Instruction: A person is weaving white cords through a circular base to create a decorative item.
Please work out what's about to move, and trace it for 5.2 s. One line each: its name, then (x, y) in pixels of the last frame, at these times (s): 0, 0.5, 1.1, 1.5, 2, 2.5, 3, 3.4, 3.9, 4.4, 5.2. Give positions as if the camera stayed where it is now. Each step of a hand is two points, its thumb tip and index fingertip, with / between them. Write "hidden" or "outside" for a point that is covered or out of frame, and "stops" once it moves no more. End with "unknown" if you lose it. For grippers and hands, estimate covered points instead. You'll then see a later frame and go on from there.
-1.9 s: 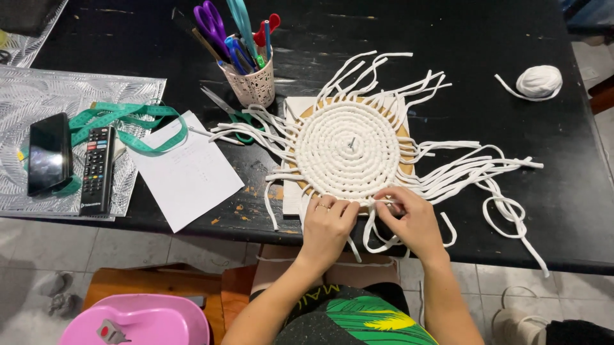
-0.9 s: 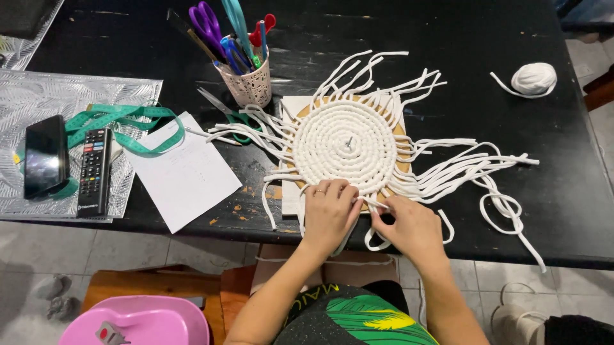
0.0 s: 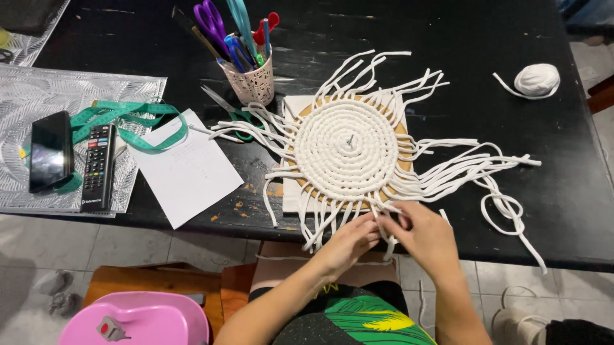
left hand: (374, 225)/(381, 212) (374, 200)/(373, 204) (375, 196)/(369, 196) (376, 219)/(370, 214) (379, 208)/(376, 196) (365, 198)/(362, 202) (358, 211)/(348, 217) (351, 223)/(348, 224) (374, 202)/(376, 195) (372, 194)/(371, 188) (374, 213)/(366, 210)
right hand: (381, 220)/(387, 214) (381, 208)/(378, 204) (378, 205)/(379, 204) (376, 210)/(375, 209) (381, 205)/(379, 199) (385, 206)/(384, 191) (375, 198)/(379, 193) (371, 199)/(377, 196) (376, 203)/(382, 190) (377, 202)/(379, 198) (378, 200)/(379, 199)

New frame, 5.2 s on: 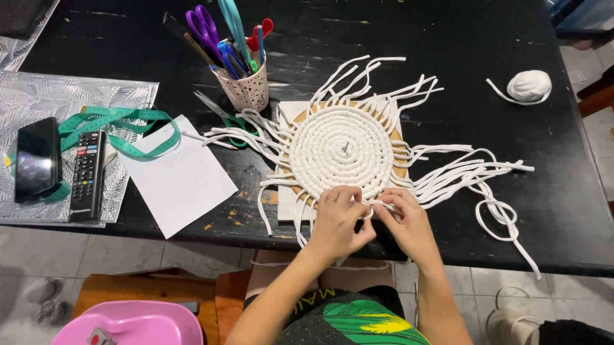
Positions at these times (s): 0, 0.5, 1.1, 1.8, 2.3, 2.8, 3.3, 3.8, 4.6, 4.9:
left hand: (370, 219)/(362, 216) (371, 223)/(357, 213) (359, 208)/(360, 205) (364, 230)/(357, 226) (351, 217)/(346, 208) (383, 232)/(377, 229) (375, 214)/(368, 214) (380, 199)/(377, 196) (383, 219)/(370, 222) (388, 228)/(375, 206)
right hand: (374, 206)/(375, 204) (374, 205)/(376, 203) (378, 207)/(379, 196) (372, 198)/(378, 194) (371, 226)/(377, 228) (390, 211)/(391, 200) (384, 214)/(383, 209) (390, 195)/(390, 188) (384, 208)/(383, 206) (382, 207)/(385, 207)

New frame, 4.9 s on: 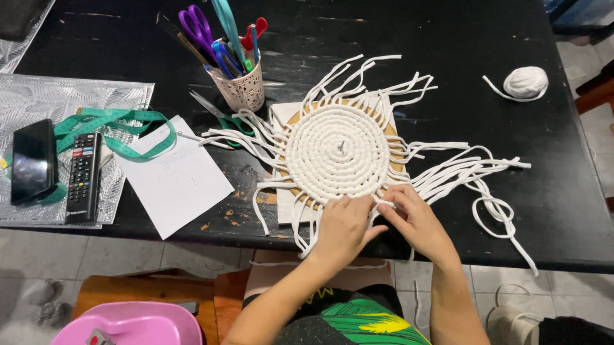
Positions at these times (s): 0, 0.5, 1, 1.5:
left hand: (384, 227)/(371, 205) (371, 197)/(367, 201) (371, 213)/(362, 218) (356, 234)/(345, 246)
right hand: (379, 207)/(382, 206) (384, 208)/(384, 194) (378, 197)/(379, 192) (378, 195)/(384, 195)

